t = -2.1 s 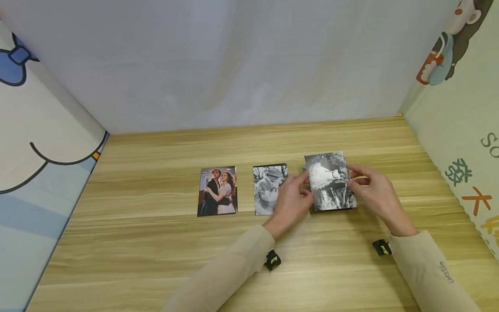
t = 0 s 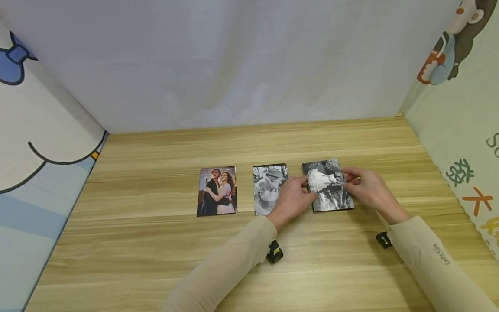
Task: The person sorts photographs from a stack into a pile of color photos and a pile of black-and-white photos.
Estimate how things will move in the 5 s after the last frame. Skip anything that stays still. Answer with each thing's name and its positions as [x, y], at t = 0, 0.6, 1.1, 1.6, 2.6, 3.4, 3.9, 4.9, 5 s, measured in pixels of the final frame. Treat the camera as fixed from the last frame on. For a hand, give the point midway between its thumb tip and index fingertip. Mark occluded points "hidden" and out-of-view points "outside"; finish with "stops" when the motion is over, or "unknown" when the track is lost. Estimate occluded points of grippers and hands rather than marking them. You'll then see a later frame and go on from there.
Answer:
left hand: [303, 183] [304, 185] [306, 187] [305, 188] [308, 182] [279, 180] [264, 182] [258, 185] [258, 185]
right hand: [333, 176] [332, 178] [332, 178] [332, 178] [338, 167] [325, 173] [311, 175] [288, 179] [286, 179]

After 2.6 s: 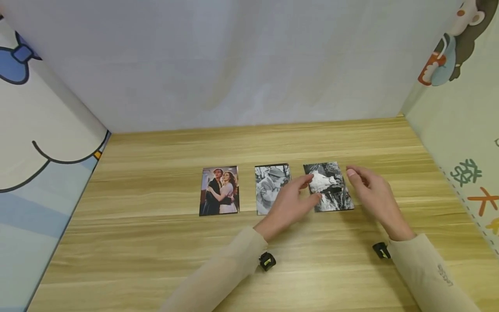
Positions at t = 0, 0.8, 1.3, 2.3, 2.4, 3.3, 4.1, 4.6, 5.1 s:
left hand: [310, 182] [282, 179] [266, 182] [260, 184] [260, 184] [261, 186] [263, 187] [261, 185] [258, 181]
right hand: [340, 167] [327, 173] [312, 175] [290, 179] [288, 179] [281, 181] stops

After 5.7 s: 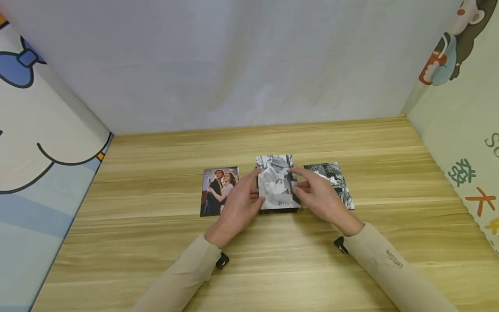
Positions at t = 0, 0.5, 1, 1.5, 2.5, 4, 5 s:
black-and-white photo of a person in a hat: [277, 181] [278, 179] [279, 177] [282, 173] [298, 171] [325, 172] [335, 173]
left hand: [259, 181] [259, 181] [258, 179] [257, 175] [273, 173] [300, 174] [308, 173]
right hand: [286, 178] [290, 174] [292, 171] [298, 166] [312, 167] [338, 165] [346, 166]

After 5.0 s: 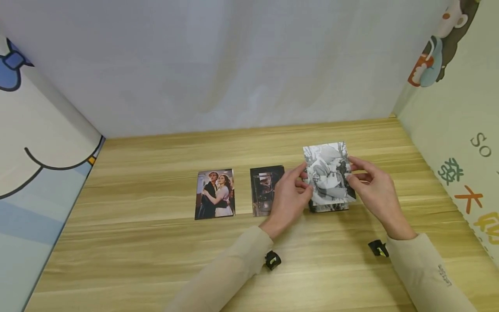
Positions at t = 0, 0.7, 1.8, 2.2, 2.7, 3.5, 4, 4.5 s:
black-and-white photo of a person in a hat: [329, 173] [328, 175] [326, 179] [325, 181] [324, 183] stops
left hand: [302, 174] [302, 176] [300, 179] [300, 181] [299, 182] [298, 184] stops
right hand: [340, 167] [339, 169] [334, 172] [332, 175] [331, 176] stops

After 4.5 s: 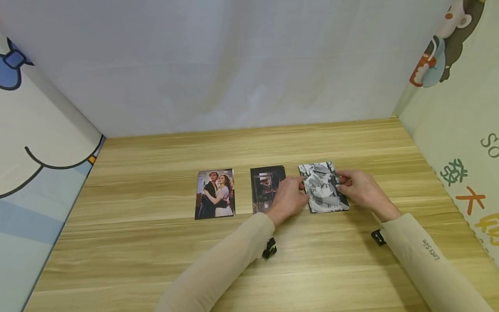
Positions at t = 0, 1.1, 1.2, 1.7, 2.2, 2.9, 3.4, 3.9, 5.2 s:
left hand: [298, 186] [299, 191] [300, 190] [300, 180] [294, 179] [269, 181] [255, 183] [248, 185] [254, 188]
right hand: [329, 179] [329, 179] [330, 178] [332, 176] [335, 176] [326, 178] [315, 180] [303, 178] [281, 180]

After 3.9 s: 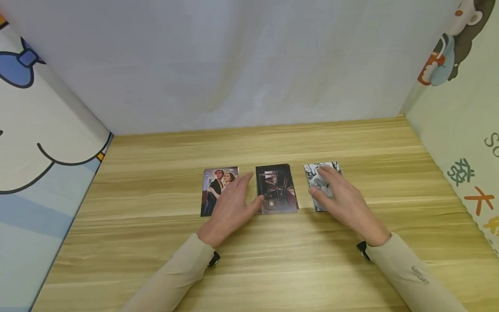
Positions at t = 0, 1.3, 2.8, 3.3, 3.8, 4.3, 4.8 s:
dark color photo of an interior scene: [276, 188] [276, 188] [274, 187] [275, 186] [272, 185] [268, 180] [261, 177]
left hand: [253, 183] [259, 186] [262, 188] [262, 188] [255, 181] [249, 177] [239, 173]
right hand: [308, 177] [286, 179] [283, 180] [287, 177] [286, 177] [285, 175] [278, 174]

